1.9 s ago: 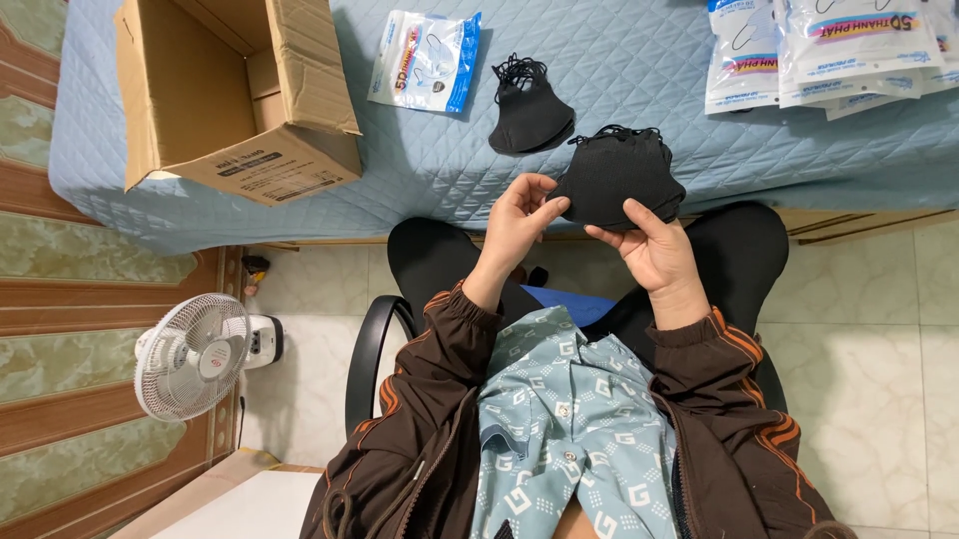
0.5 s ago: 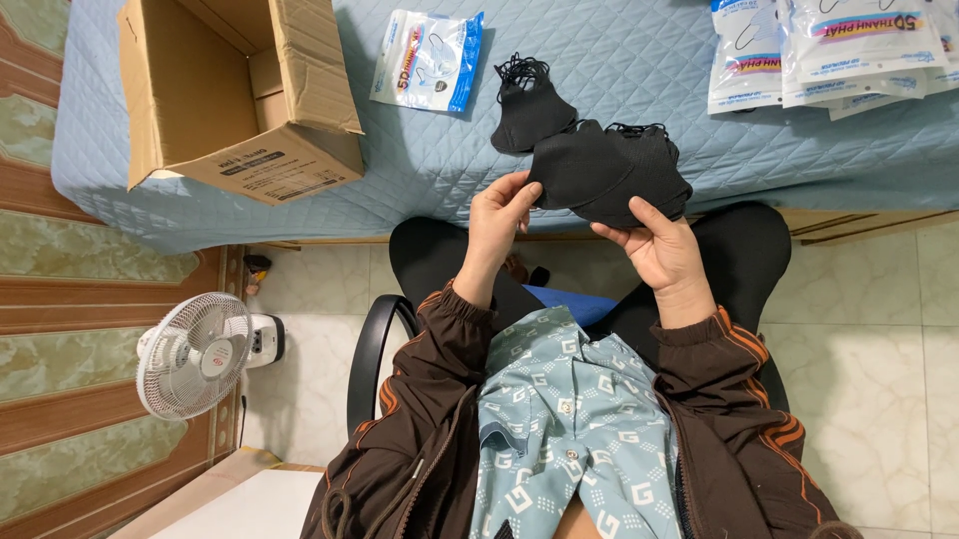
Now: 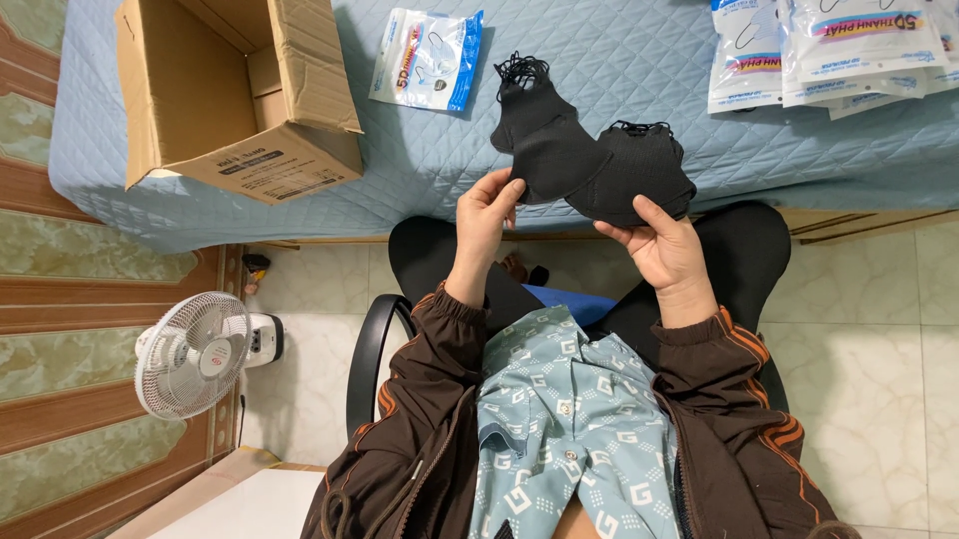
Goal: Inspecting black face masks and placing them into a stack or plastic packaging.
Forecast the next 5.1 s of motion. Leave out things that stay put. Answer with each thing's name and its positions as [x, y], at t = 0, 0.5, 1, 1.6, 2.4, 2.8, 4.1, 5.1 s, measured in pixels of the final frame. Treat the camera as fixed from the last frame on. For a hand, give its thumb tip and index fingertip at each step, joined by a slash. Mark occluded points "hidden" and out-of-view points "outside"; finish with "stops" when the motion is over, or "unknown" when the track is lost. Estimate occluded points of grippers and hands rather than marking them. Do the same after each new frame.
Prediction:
black face mask: [557, 160] [504, 148] [533, 89] [532, 108] [531, 110] [531, 110] [531, 110] hidden
black face mask: hidden hidden hidden hidden [615, 183] [606, 181] [574, 170] [527, 134]
left hand: [517, 184]/[518, 172] [475, 172]/[473, 161] [504, 113]/[505, 99] [503, 129]/[489, 120] [573, 195]/[554, 181] [560, 192]/[551, 185] [527, 186]/[527, 182] [483, 158]/[483, 153]

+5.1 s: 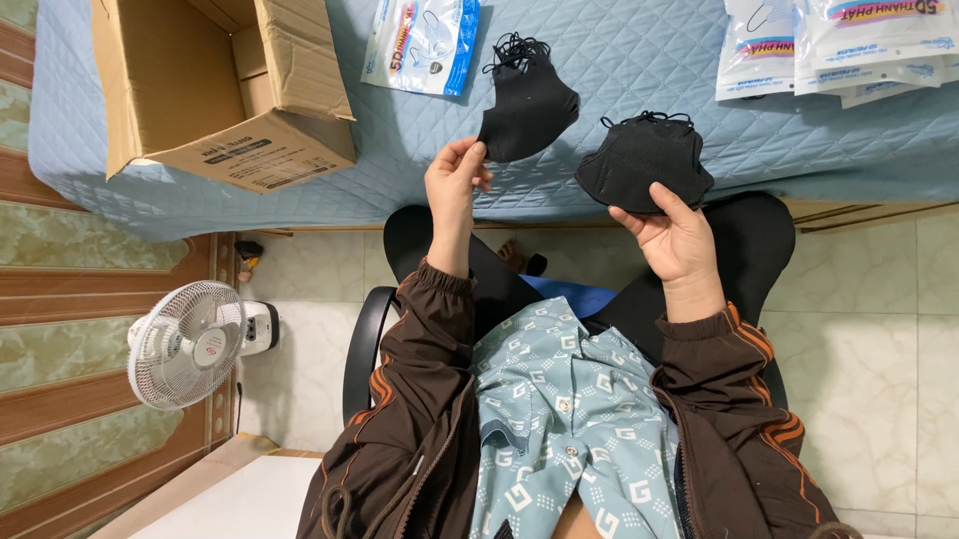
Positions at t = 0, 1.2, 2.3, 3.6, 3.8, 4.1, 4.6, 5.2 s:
black face mask: [526, 121] [532, 96] [533, 99] [536, 98] [536, 98] [536, 98] [536, 98] hidden
black face mask: hidden hidden hidden [606, 170] [589, 160] [529, 130] [499, 132] [530, 94]
left hand: [479, 146]/[480, 141] [488, 120]/[485, 114] [508, 102]/[488, 84] [553, 177]/[550, 171] [540, 172]/[535, 167] [484, 157]/[478, 145] [462, 145]/[458, 133] [497, 118]/[492, 107]
right hand: [657, 190]/[655, 173] [664, 189]/[658, 174] [687, 181]/[655, 163] [661, 192]/[644, 176] [658, 194]/[644, 178] [677, 186]/[666, 172] [683, 183]/[673, 170] [683, 182]/[668, 166]

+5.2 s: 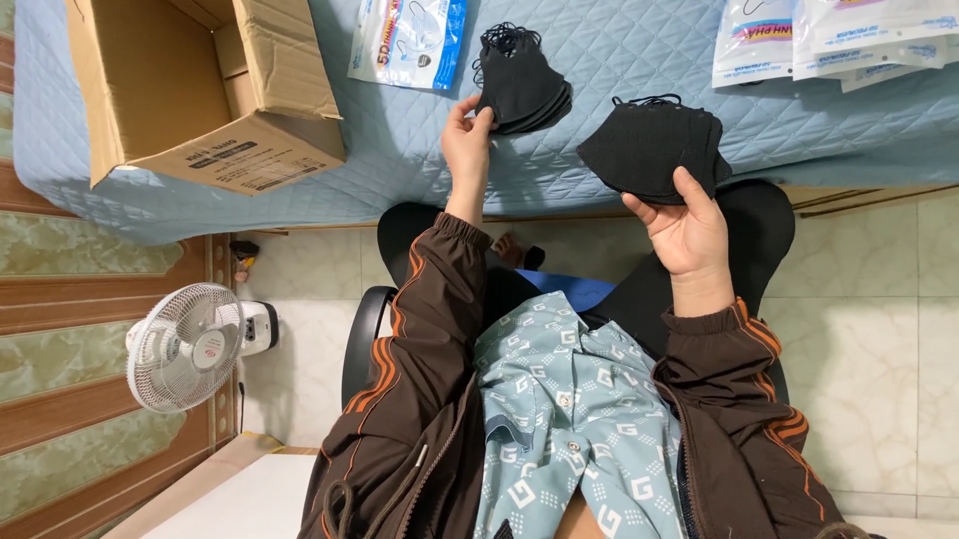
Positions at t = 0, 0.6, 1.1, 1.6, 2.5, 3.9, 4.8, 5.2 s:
bunch of black face masks: [655, 150] [638, 155] [630, 164] [642, 163] [649, 156] [634, 159] [617, 179] [616, 177]
black face mask: hidden hidden [607, 163] [584, 148] [485, 87] [516, 88] stops
left hand: [487, 109]/[482, 98] [529, 136]/[536, 128] [566, 167]/[560, 149] [543, 161]/[543, 157] [456, 111]/[449, 93] [536, 141]/[545, 131] [567, 183]/[570, 167] [564, 183]/[569, 168]
right hand: [678, 171]/[662, 155] [655, 183]/[654, 168] [644, 184]/[639, 172] [657, 176]/[640, 163] [672, 170]/[656, 160] [653, 181]/[645, 168] [636, 196]/[620, 174] [629, 201]/[619, 173]

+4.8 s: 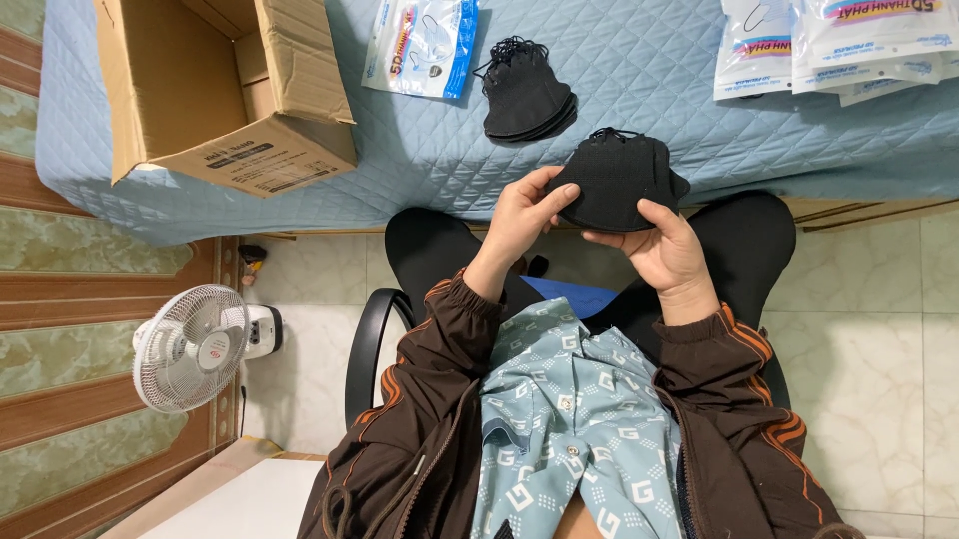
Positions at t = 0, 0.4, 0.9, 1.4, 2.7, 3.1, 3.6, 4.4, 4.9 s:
bunch of black face masks: [622, 183] [621, 181] [622, 179] [639, 179] [639, 172] [644, 170] [643, 170] [614, 158] [597, 182]
black face mask: [611, 184] [611, 183] [610, 179] [594, 173] [503, 131] [523, 79] [526, 94] stops
left hand: [573, 186]/[576, 171] [570, 186]/[575, 172] [565, 180]/[559, 158] [548, 176]/[550, 172] [469, 148]/[470, 142] [489, 98]/[484, 87] [490, 115]/[482, 106] [533, 181]/[537, 159] [534, 214]/[533, 198]
right hand: [641, 199]/[625, 178] [634, 205]/[624, 177] [631, 202]/[626, 178] [635, 198]/[631, 176] [652, 192]/[645, 177] [655, 190]/[643, 175] [654, 190]/[641, 177] [623, 177]/[618, 153] [630, 197]/[603, 175]

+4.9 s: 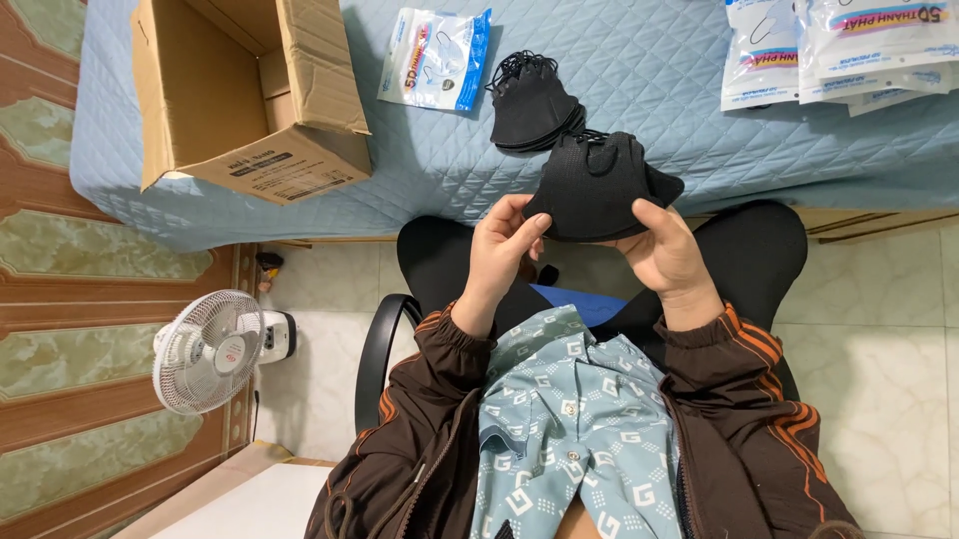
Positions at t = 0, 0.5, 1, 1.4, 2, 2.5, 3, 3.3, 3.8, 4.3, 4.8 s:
bunch of black face masks: [604, 187] [612, 192] [625, 193] [659, 175] [682, 169] [680, 171] [641, 184] [635, 186] [624, 188] [631, 189] [649, 186]
black face mask: [589, 189] [592, 195] [574, 194] [526, 163] [516, 100] [532, 106] stops
black face mask: hidden hidden hidden hidden hidden hidden hidden [624, 187] [610, 190] [598, 190] [583, 185]
left hand: [542, 219]/[542, 203] [551, 220]/[537, 190] [536, 215]/[534, 215] [496, 201]/[488, 180] [492, 128]/[481, 107] [511, 130]/[497, 115] [545, 170]/[553, 165] [568, 210]/[567, 189] [562, 211]/[553, 206] [550, 206]/[542, 188] [529, 197]/[527, 194]
right hand: [637, 201]/[610, 181] [631, 216]/[611, 192] [627, 211]/[613, 190] [677, 191]/[668, 171] [701, 184]/[686, 169] [697, 188]/[683, 171] [687, 188]/[650, 179] [666, 197]/[637, 185] [649, 205]/[628, 191] [650, 204]/[625, 190] [660, 200]/[641, 186]

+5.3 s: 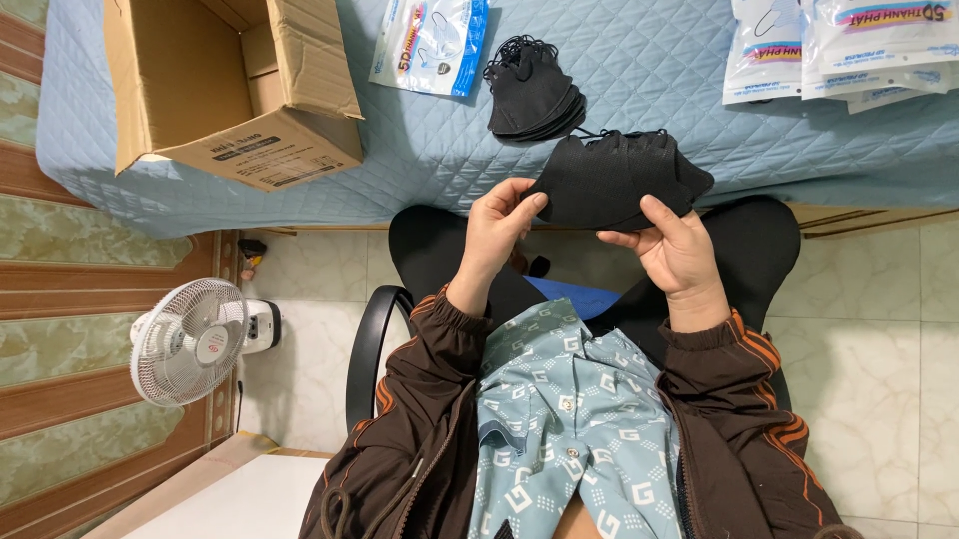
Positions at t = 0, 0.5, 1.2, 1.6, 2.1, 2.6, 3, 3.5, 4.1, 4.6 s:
bunch of black face masks: [647, 183] [661, 171] [668, 171] [666, 171] [630, 151] [635, 170] [651, 167] [666, 156] [662, 162] [655, 162]
black face mask: [586, 183] [499, 122] [530, 75] [534, 92] [536, 93] [536, 93] [536, 93] [536, 93] hidden hidden
black face mask: hidden hidden hidden hidden hidden [587, 171] [552, 160] [521, 149] [524, 88] [532, 99]
left hand: [541, 198]/[540, 189] [466, 139]/[475, 134] [501, 100]/[494, 77] [506, 114]/[492, 100] [521, 146]/[539, 134] [543, 178]/[536, 152] [505, 170]/[507, 158] [486, 160]/[485, 160] [507, 118]/[503, 119] [530, 137]/[477, 89]
right hand: [649, 201]/[638, 182] [682, 189]/[668, 174] [714, 179]/[674, 162] [704, 182]/[667, 170] [656, 167]/[636, 151] [654, 174]/[621, 170] [678, 172]/[643, 163] [699, 172]/[682, 160] [700, 175]/[670, 160] [690, 177]/[665, 165]

